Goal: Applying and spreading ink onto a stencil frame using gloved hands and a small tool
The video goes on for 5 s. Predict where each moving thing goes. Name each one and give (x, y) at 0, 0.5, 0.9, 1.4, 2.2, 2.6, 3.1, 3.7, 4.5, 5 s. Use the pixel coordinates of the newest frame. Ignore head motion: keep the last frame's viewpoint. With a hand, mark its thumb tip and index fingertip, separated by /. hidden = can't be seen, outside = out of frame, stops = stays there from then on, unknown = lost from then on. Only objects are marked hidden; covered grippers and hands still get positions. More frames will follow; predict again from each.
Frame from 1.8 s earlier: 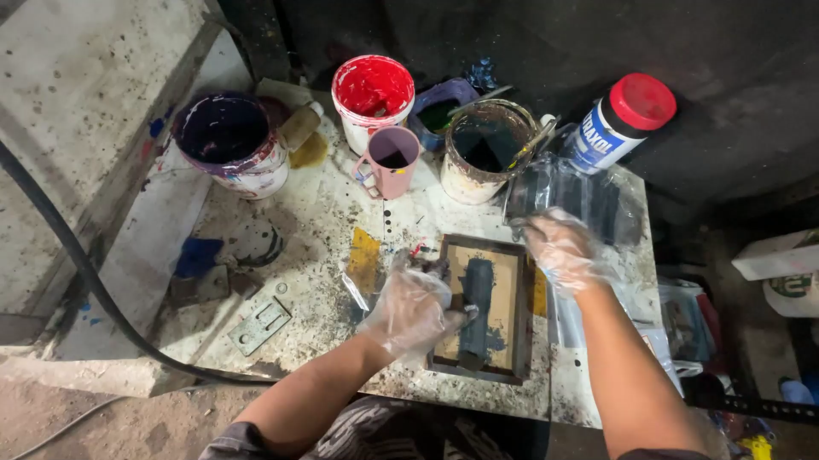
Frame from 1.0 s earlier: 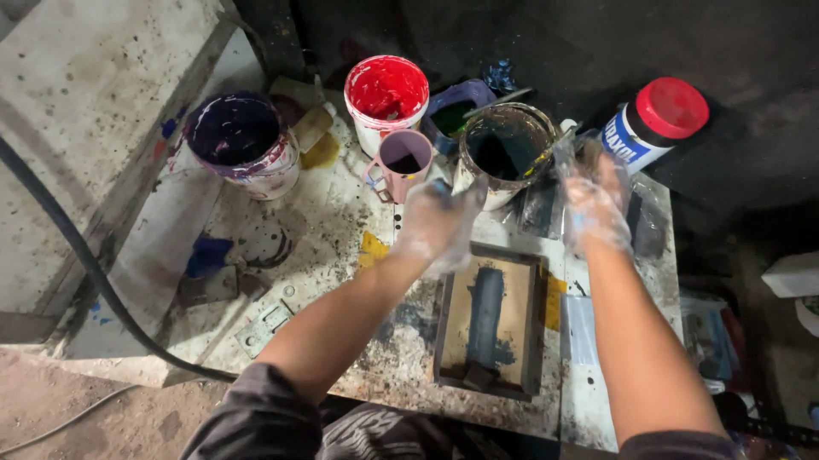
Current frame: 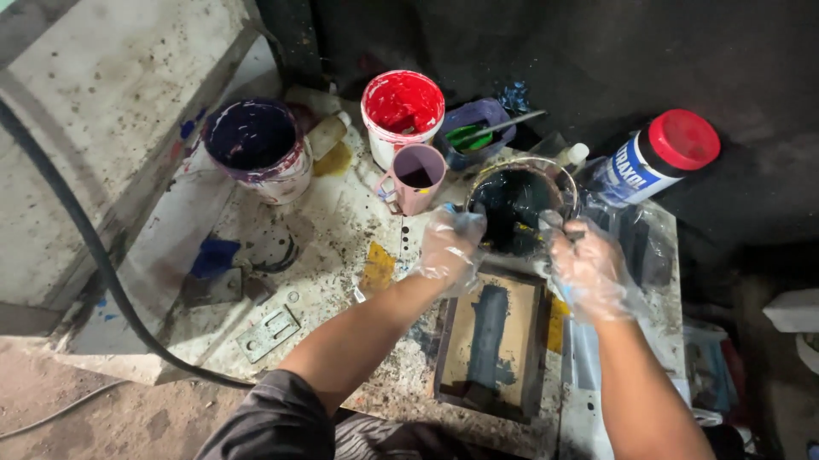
white bucket of black ink: (518, 208) (519, 225) (516, 225) (518, 224) (523, 219) stops
ink-stained yellow spatula stick: (535, 234) (526, 249) (527, 250) (537, 239) (538, 259) (554, 254) (563, 262) (563, 264) (557, 278) (576, 315)
left hand: (486, 230)/(491, 223) (444, 248)/(436, 258) (448, 251)/(442, 260) (477, 257)/(485, 263) (488, 244)/(476, 246) (488, 241)/(476, 249) (494, 237)/(477, 243) stops
right hand: (573, 222)/(561, 230) (550, 279)/(540, 249) (528, 265)/(539, 254) (538, 259)/(547, 256) (575, 290)/(580, 285) (601, 287)/(593, 289) (604, 298)/(597, 307) (605, 300)/(594, 308) (610, 314)/(593, 320) (628, 363)/(612, 361)

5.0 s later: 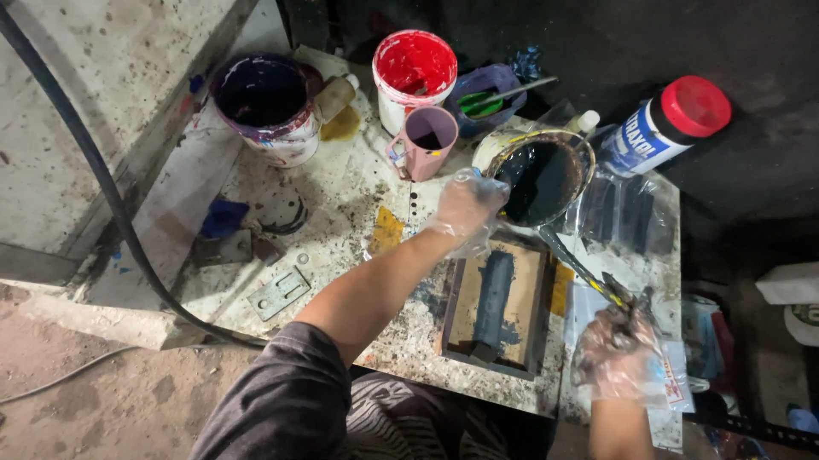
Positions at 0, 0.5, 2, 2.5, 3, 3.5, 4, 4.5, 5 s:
white bucket of black ink: (535, 175) (536, 173) (531, 175) (532, 172) (533, 173) (534, 174) (537, 173) (534, 163) (525, 158)
ink-stained yellow spatula stick: (586, 272) (547, 299) (547, 304) (547, 301) (549, 306) (550, 299) (578, 249) (551, 206) (563, 168)
left hand: (507, 195)/(494, 205) (501, 188)/(496, 204) (486, 188)/(487, 202) (491, 193)/(495, 206) (495, 188)/(494, 204) (492, 185)/(490, 200) (498, 185)/(491, 204) (502, 176)/(495, 195) (490, 162)/(490, 171)
right hand: (635, 318)/(619, 315) (610, 334)/(586, 331) (617, 323)/(619, 322) (611, 352)/(597, 347) (609, 359)/(605, 345) (603, 320)/(595, 304) (653, 292)/(624, 303) (590, 215)/(591, 209) (632, 274)/(615, 254)

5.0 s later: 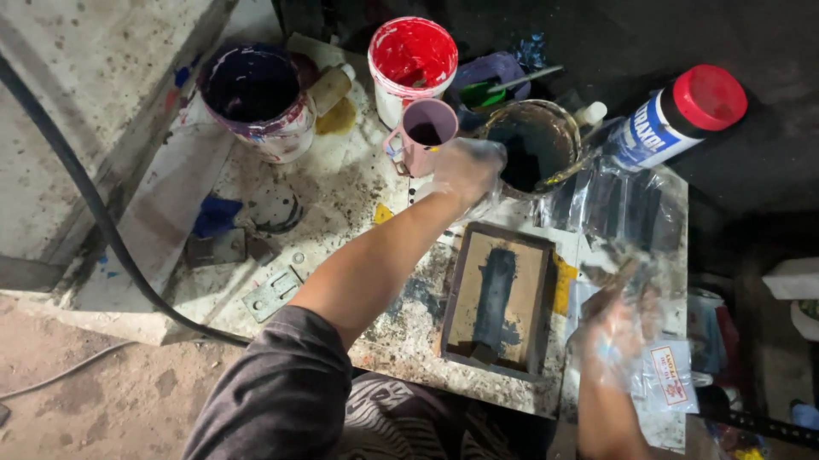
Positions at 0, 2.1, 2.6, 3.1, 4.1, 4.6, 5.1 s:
small dark squeegee: (484, 353) (484, 353) (484, 353) (484, 353) (484, 353) (493, 331) (496, 327)
left hand: (489, 155)/(490, 164) (525, 280)/(520, 236) (496, 255)/(490, 249) (481, 305)/(513, 326) (485, 304)/(493, 312) (386, 287)/(412, 282) (342, 390)/(423, 286)
right hand: (636, 277)/(619, 256) (473, 317)/(458, 311) (576, 339)/(544, 300) (631, 319)/(574, 259) (612, 293)/(598, 267) (475, 370)/(485, 348) (506, 360)/(493, 351)

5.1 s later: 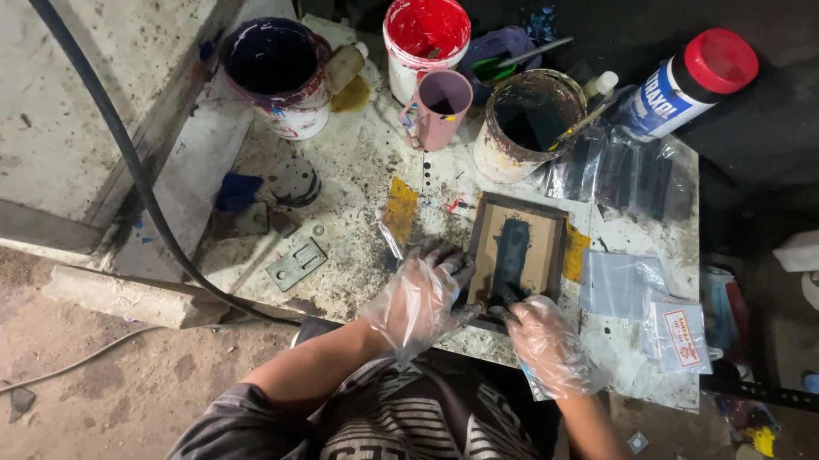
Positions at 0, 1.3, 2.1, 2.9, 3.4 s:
small dark squeegee: (511, 296) (512, 294) (523, 290) (530, 232) (524, 222)
left hand: (370, 342)/(444, 244) (417, 283)/(452, 244) (431, 245)/(466, 237) (406, 248)/(448, 240) (436, 235)/(453, 237)
right hand: (521, 329)/(508, 320) (509, 320)/(512, 312) (531, 307)/(535, 300) (540, 242)/(535, 239) (526, 246)/(525, 235)

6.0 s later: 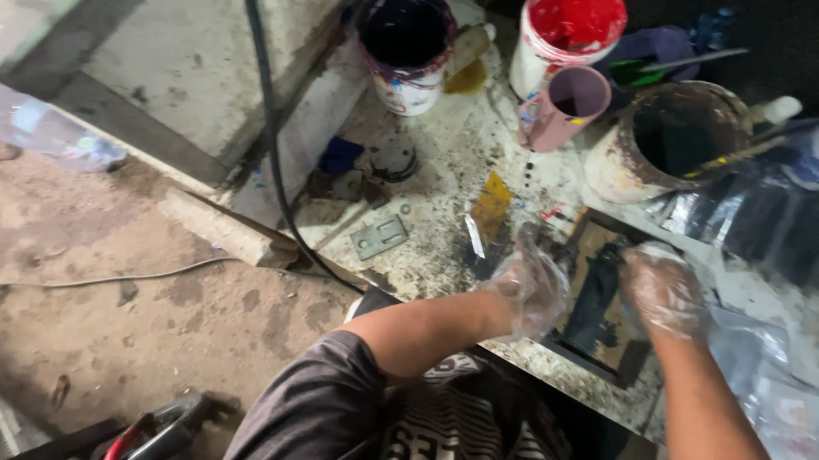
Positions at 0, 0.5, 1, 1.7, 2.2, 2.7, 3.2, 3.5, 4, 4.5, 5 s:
small dark squeegee: (619, 252) (624, 248) (610, 288) (593, 331) (626, 259) (623, 247) (621, 269) (607, 306) (621, 314) (624, 254) (625, 264)
left hand: (509, 264)/(520, 243) (537, 245)/(532, 241) (526, 265)/(538, 261) (517, 274)/(525, 276) (520, 269)/(533, 260) (515, 290)/(537, 261) (517, 302)/(547, 263) (542, 268)/(548, 262) (538, 304)/(547, 282) (537, 286)/(536, 271) (548, 279)/(554, 268)
right hand: (631, 272)/(627, 252) (624, 254)/(631, 270) (643, 321)/(626, 314) (640, 365)/(609, 348) (630, 269)/(634, 261) (628, 251)/(631, 263) (658, 308)/(645, 294) (644, 348)/(625, 327) (690, 369)/(646, 314) (670, 256)/(679, 269) (653, 300)/(643, 293)

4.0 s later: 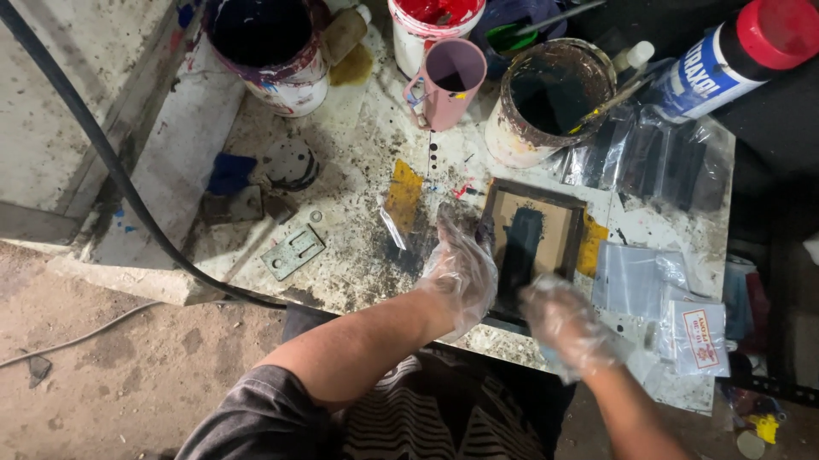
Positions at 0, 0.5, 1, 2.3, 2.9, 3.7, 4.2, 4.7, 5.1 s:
small dark squeegee: (526, 284) (538, 215) (532, 229) (522, 295) (531, 283) (528, 286) (522, 300) (516, 311) (512, 311)
left hand: (467, 282)/(473, 259) (459, 267)/(453, 253) (465, 259)/(466, 248) (438, 274)/(460, 251) (447, 268)/(458, 246) (437, 284)/(468, 250) (433, 285)/(465, 255) (430, 293)/(461, 256) (435, 283)/(464, 261)
right hand: (591, 323)/(547, 279) (578, 209)/(586, 220) (562, 257)/(553, 253) (584, 339)/(546, 303) (598, 335)/(549, 286) (573, 332)/(547, 301) (596, 354)/(560, 302) (530, 313)/(531, 306) (543, 314)/(540, 305)

